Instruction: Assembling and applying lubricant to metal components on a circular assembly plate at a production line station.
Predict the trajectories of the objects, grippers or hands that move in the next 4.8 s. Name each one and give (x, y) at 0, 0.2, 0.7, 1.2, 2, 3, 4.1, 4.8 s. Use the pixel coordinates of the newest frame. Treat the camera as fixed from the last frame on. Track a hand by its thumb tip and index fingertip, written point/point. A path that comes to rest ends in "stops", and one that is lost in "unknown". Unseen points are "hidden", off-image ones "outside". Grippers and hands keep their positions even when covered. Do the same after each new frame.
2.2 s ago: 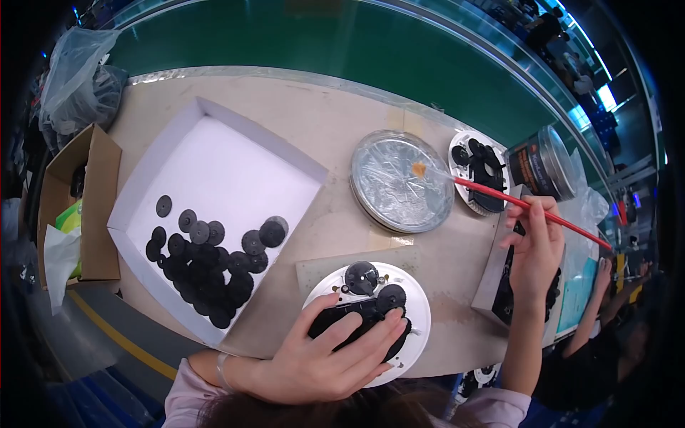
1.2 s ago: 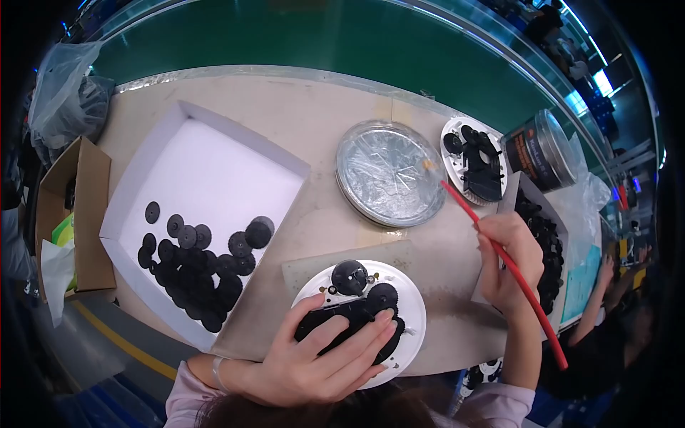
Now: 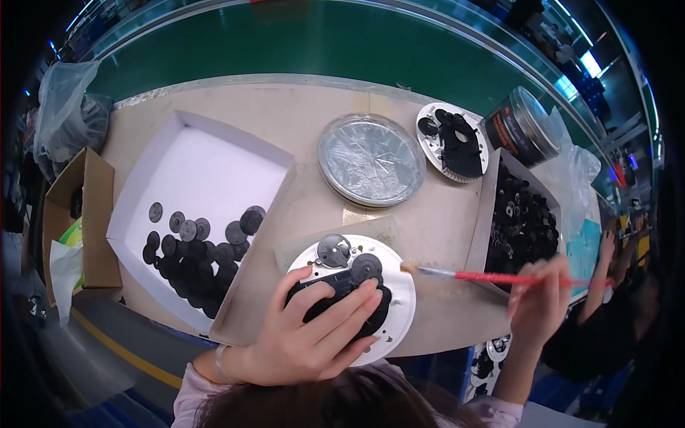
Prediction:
red-handled brush: (505, 278) (488, 336) (481, 360) (477, 361) (491, 344) (512, 277) (415, 229) (415, 229)
white round assembly plate with black housing: (350, 299) (350, 299) (350, 299) (350, 299) (350, 299) (349, 296) (271, 33) (227, 34)
left hand: (363, 333)/(370, 297) (362, 335)/(368, 301) (364, 338)/(370, 306) (357, 339)/(363, 309) (358, 338)/(360, 308) (355, 336)/(313, 269) (268, 37)/(272, 9) (168, 63)/(188, 15)
right hand: (547, 270)/(537, 274) (506, 352)/(514, 343) (485, 390)/(493, 370) (484, 386)/(499, 369) (516, 355)/(516, 346) (545, 284)/(538, 282) (542, 344)/(554, 337) (481, 335)/(493, 351)

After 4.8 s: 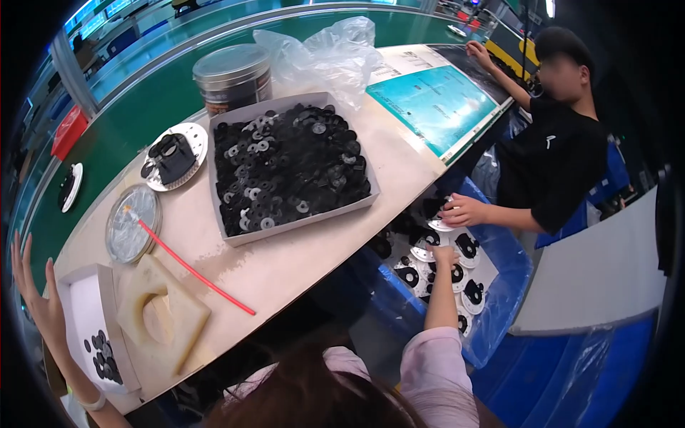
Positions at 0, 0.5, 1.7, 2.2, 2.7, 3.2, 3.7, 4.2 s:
white round assembly plate with black housing: hidden (459, 242) (160, 322) stops
large black gear: hidden hidden (117, 310) (117, 310) (117, 310) (117, 310) (117, 304) (138, 269)
left hand: (38, 263)/(28, 239) (96, 315)/(82, 293) (180, 330)/(153, 300) (187, 323)/(160, 297) (183, 323)/(161, 302) (189, 316)/(162, 292) (191, 316)/(164, 291) (190, 336)/(156, 305)
right hand: (429, 249)/(457, 251) (480, 254)/(478, 233) (195, 301)/(174, 274) (201, 302)/(177, 272) (213, 308)/(183, 279) (128, 277)/(106, 268) (125, 303)/(121, 298) (148, 260)/(145, 257)

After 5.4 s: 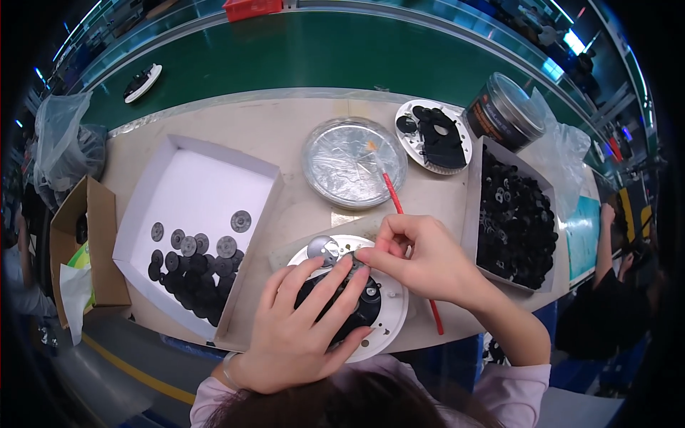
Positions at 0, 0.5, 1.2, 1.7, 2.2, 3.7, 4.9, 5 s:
small black gear: hidden hidden hidden hidden hidden hidden (422, 238) (396, 257)
left hand: (358, 328)/(362, 275) (360, 325)/(365, 273) (350, 322)/(355, 275) (349, 316)/(361, 272) (353, 320)/(360, 275) (361, 329)/(373, 300) (363, 330)/(358, 294) (364, 328)/(354, 285)
right hand: (364, 257)/(382, 261) (418, 237)/(423, 234) (544, 203)/(548, 202) (540, 224)/(547, 223) (555, 208)/(557, 208) (506, 203)/(508, 196) (430, 236)/(433, 223) (402, 258)/(410, 251)

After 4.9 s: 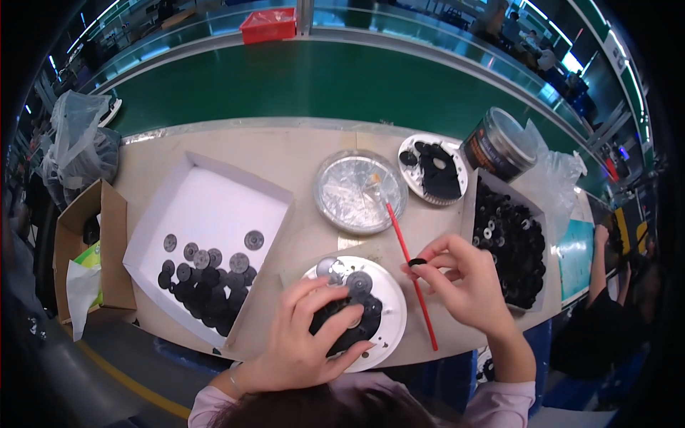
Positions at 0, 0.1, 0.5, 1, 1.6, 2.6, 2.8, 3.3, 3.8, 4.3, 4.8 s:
red-handled brush: (406, 253) (406, 253) (406, 253) (406, 253) (406, 253) (406, 253) (406, 253) (406, 253) (419, 245) (473, 296) (447, 337)
small black gear: (417, 262) (394, 279) (388, 244) (389, 244) (391, 275) (369, 291) hidden hidden hidden hidden hidden
right hand: (424, 260)/(428, 249) (399, 279)/(407, 274) (424, 234)/(426, 228) (396, 250)/(399, 239) (400, 270)/(401, 266) (379, 291)/(393, 287) (395, 294)/(388, 283) (412, 290)/(392, 277) (419, 265)/(408, 250) (494, 305)/(500, 303) (441, 367)/(462, 355)

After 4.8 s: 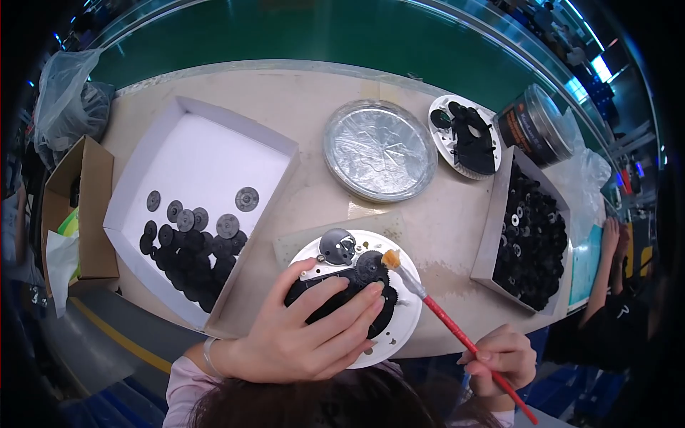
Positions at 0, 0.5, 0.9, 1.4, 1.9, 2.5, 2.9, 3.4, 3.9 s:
red-handled brush: (462, 336) (460, 348) (494, 358) (489, 339) (522, 313) (465, 201) (456, 212) (516, 279) (489, 356)
right hand: (451, 371)/(477, 360) (463, 371)/(478, 368) (499, 368)/(503, 367) (514, 370)/(512, 351) (562, 336)/(544, 329) (430, 173)/(437, 192) (428, 187)/(443, 207) (570, 250)/(554, 272) (484, 368)/(496, 363)

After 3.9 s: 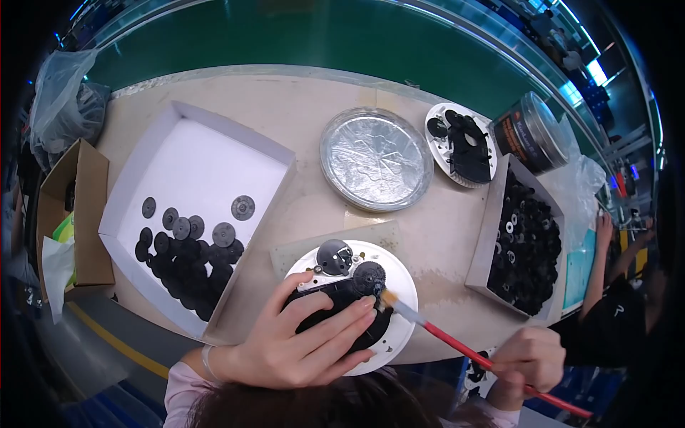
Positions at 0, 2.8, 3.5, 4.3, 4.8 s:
red-handled brush: (484, 362) (421, 230) stops
white round assembly plate with black housing: (350, 307) (276, 25) (122, 73) stops
white round assembly plate with black housing: hidden (522, 366) (372, 296) (354, 311) (348, 306)
left hand: (359, 347)/(364, 315) (268, 28)/(248, 8) (374, 335)/(381, 258) (343, 325)/(375, 247) (334, 323)/(372, 243)
right hand: (479, 373)/(490, 368) (516, 377)/(518, 369) (431, 299)/(425, 282) (464, 280)/(460, 259) (422, 265)/(425, 245)

